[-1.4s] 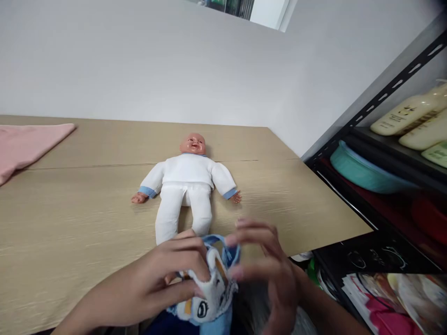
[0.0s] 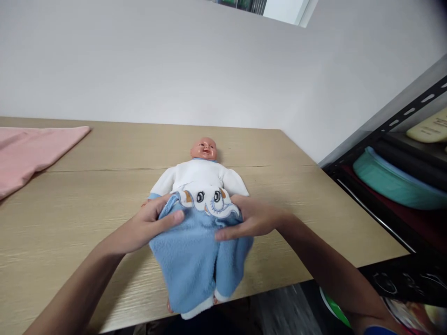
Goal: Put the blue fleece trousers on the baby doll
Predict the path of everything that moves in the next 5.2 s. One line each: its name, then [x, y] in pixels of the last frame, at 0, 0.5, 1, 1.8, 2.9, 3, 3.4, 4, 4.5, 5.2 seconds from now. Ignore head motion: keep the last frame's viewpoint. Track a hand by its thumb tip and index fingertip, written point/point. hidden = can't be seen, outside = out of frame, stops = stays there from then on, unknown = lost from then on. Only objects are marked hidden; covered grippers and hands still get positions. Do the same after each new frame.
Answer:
blue fleece trousers: [201, 247] [207, 245] [203, 247] [198, 262] [207, 251] [207, 254] [197, 286] [190, 272] [194, 261] [195, 232]
left hand: [187, 214]/[188, 214] [194, 224]/[195, 227] [186, 265]/[195, 230] [170, 306]/[202, 266] [188, 239]/[189, 220] [187, 242]/[186, 225] [183, 279]/[178, 258] [176, 263]/[177, 251] [176, 260]/[175, 236] [176, 241]/[176, 231]
right hand: [217, 244]/[214, 229] [222, 224]/[222, 224] unknown

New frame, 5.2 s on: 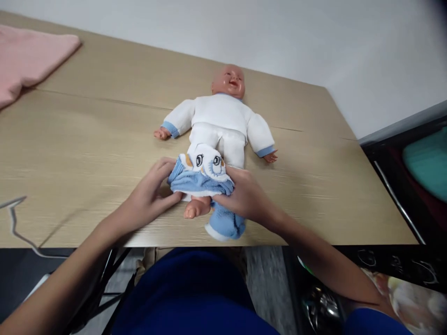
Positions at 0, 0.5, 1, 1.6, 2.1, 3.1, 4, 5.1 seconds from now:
blue fleece trousers: [207, 184] [212, 176] [215, 175] [234, 187] [245, 186] [235, 192] [231, 170] [233, 197]
left hand: [186, 189]/[186, 180] [192, 183]/[198, 169] [193, 179]/[199, 156] [225, 181]/[226, 146] [251, 165]/[242, 158] [248, 178]/[248, 173] [239, 173]/[239, 173] [228, 199]/[232, 182]
right hand: [213, 193]/[214, 188] [215, 185]/[212, 173] [217, 176]/[218, 169] [250, 192]/[251, 170] [271, 172]/[261, 171] [253, 188]/[243, 187] [258, 166]/[242, 166] [243, 212]/[240, 198]

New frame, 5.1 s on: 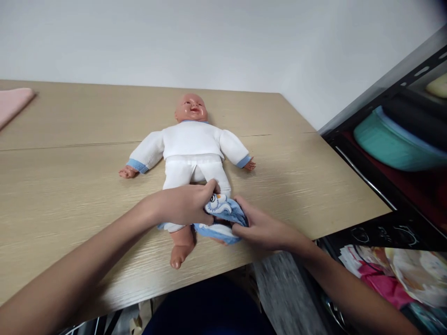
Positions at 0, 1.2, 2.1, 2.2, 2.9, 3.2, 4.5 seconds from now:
blue fleece trousers: [218, 216] [224, 214] [220, 199] [219, 196] [224, 196] [228, 199] [222, 196]
left hand: [212, 220]/[213, 200] [221, 209]/[237, 184] [219, 196]/[224, 181] [219, 194]/[223, 181] [223, 198]/[224, 184] [220, 198]/[225, 184] [219, 197]/[230, 180]
right hand: [231, 229]/[226, 213] [229, 227]/[227, 212] [236, 216]/[230, 200] [238, 207]/[231, 193] [233, 203]/[235, 191] [236, 210]/[241, 202] [232, 214]/[240, 188]

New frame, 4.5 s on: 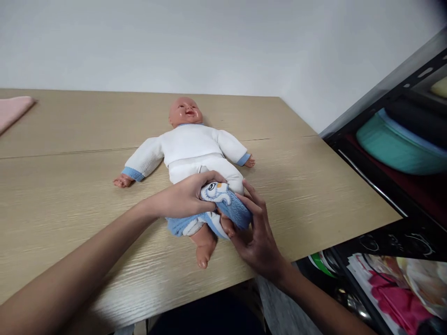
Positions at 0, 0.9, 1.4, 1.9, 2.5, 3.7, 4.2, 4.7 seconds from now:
baby doll in white outfit: [193, 152] [193, 152] [193, 152] [193, 152] [193, 152] [196, 150] [204, 162] [196, 161]
blue fleece trousers: [220, 205] [222, 197] [212, 197] [201, 181] [195, 163] [204, 180] [210, 190] [200, 189]
left hand: [217, 206]/[228, 188] [240, 209]/[225, 203] [194, 212]/[189, 195] [168, 156]/[163, 157] [175, 138]/[168, 140] [170, 158]/[178, 159] [172, 174]/[179, 168] [160, 154]/[175, 161]
right hand: [231, 224]/[238, 197] [243, 200]/[239, 189] [227, 164]/[229, 170] [213, 143]/[214, 147] [206, 134]/[208, 138] unknown

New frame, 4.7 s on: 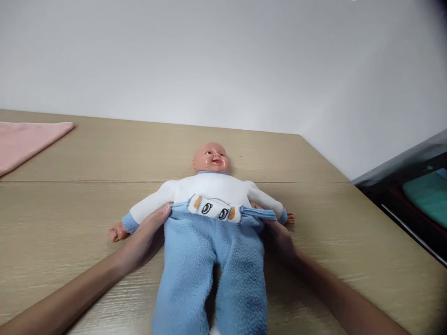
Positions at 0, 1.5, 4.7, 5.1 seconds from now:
baby doll in white outfit: [214, 214] [205, 212] [200, 218] [205, 221]
blue fleece trousers: [215, 256] [205, 253] [207, 246] [214, 252]
left hand: [174, 203]/[188, 207] [181, 204]/[178, 205] [180, 184]/[175, 189] [183, 185]/[180, 188]

